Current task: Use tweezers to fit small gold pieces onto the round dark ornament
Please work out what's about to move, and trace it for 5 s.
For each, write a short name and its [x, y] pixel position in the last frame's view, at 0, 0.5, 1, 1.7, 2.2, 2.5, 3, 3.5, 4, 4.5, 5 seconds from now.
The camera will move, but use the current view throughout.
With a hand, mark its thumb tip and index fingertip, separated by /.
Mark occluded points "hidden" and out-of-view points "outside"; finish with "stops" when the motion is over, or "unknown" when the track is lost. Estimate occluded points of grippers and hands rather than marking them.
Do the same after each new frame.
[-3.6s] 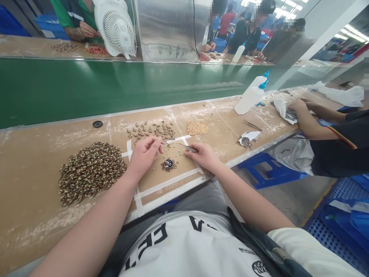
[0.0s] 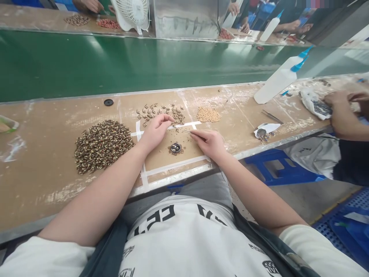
metal tweezers: [194, 134] [187, 129] [194, 128] [190, 134] [188, 134] [186, 138] [188, 141] [198, 138] [180, 152] [169, 152] [168, 151]
small gold piece: hidden hidden hidden [181, 131] [178, 132] [176, 135] [176, 141] [180, 125] hidden hidden hidden
right hand: [191, 135]/[188, 133] [185, 130]/[183, 126] [189, 130]/[186, 125] [187, 136]/[186, 135] [186, 136]/[185, 136] [186, 140]/[184, 138] [188, 141]/[188, 141] [194, 141]/[194, 139] [178, 153]/[177, 149] [169, 152]/[172, 153] [170, 151]/[173, 152]

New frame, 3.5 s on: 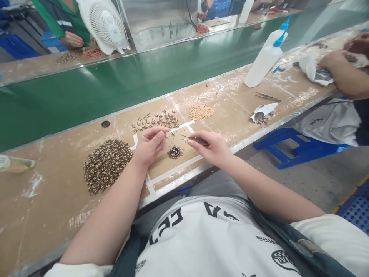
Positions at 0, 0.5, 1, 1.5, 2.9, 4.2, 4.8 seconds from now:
metal tweezers: [191, 138] [178, 156] [169, 157] [168, 157] [187, 124] [178, 130] [181, 130]
left hand: [165, 134]/[167, 131] [154, 121]/[154, 118] [156, 127]/[159, 124] [159, 126]/[161, 132] [165, 127]/[169, 134] [168, 127]/[170, 135] [168, 128]/[171, 132]
right hand: [188, 142]/[189, 140] [177, 157]/[176, 154] [168, 158]/[173, 158] [169, 157]/[173, 157] [189, 124]/[189, 125] [179, 131]/[178, 132] [181, 132]/[181, 132]

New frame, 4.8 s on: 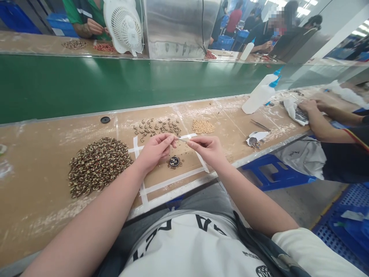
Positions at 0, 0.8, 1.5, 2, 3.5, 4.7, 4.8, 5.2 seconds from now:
metal tweezers: [187, 141] [171, 145] [183, 140] [183, 140] [188, 162] [191, 142] [191, 142] [196, 138]
left hand: [176, 137]/[177, 141] [141, 122]/[161, 122] [172, 134]/[174, 142] [177, 136]/[176, 142] [175, 137]/[176, 137] [178, 143]/[178, 143] [178, 143]/[178, 143] [177, 145]/[175, 141]
right hand: [187, 143]/[186, 143] [173, 147]/[173, 147] [183, 141]/[183, 142] [185, 141]/[183, 141] [185, 162]/[186, 163] [190, 143]/[190, 143] [191, 143]/[190, 143] [199, 139]/[196, 142]

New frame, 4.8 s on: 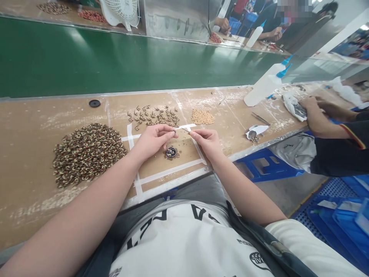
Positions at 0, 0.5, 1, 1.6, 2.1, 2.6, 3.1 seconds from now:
right hand: [189, 134]/[188, 134] [198, 130]/[194, 133] unknown

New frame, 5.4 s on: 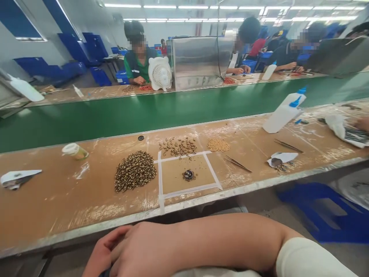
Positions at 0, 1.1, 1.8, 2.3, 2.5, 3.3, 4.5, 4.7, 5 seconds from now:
smartphone: hidden outside outside [124, 246] [125, 242] [125, 238] [128, 241] [131, 242] [136, 241]
small gold piece: hidden [74, 182] [63, 168] [74, 162] [76, 162] [77, 165] [84, 166] [85, 166] [87, 167]
left hand: [132, 245]/[130, 233] [69, 179]/[71, 178] [67, 168]/[69, 166] [76, 164]/[77, 162] [79, 163]/[79, 162] [79, 164]/[81, 163] [87, 166]/[87, 164] stops
right hand: outside outside outside [123, 241]/[118, 234] [126, 238]/[121, 229] [123, 258]/[120, 228] [123, 259]/[124, 233] [126, 242]/[126, 232] [132, 223]/[130, 230]

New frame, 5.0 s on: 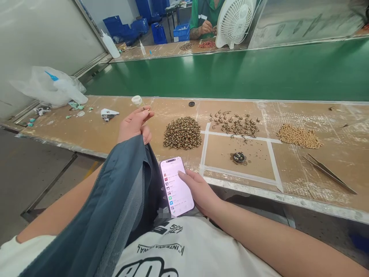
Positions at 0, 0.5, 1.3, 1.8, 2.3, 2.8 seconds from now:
smartphone: [177, 186] [180, 185] [179, 204] [164, 255] [168, 238] hidden
small gold piece: [149, 110] [150, 111] [151, 111] [181, 135] [196, 156] [202, 163]
left hand: [151, 110]/[151, 109] [153, 110]/[152, 110] [154, 111]/[153, 110] [181, 134]/[180, 132] [197, 157]/[197, 156] [206, 165]/[201, 163]
right hand: [177, 172]/[172, 176] [179, 169]/[173, 172] [185, 249]/[166, 192] [156, 249]/[137, 227] [154, 241]/[138, 228] [174, 269]/[159, 238]

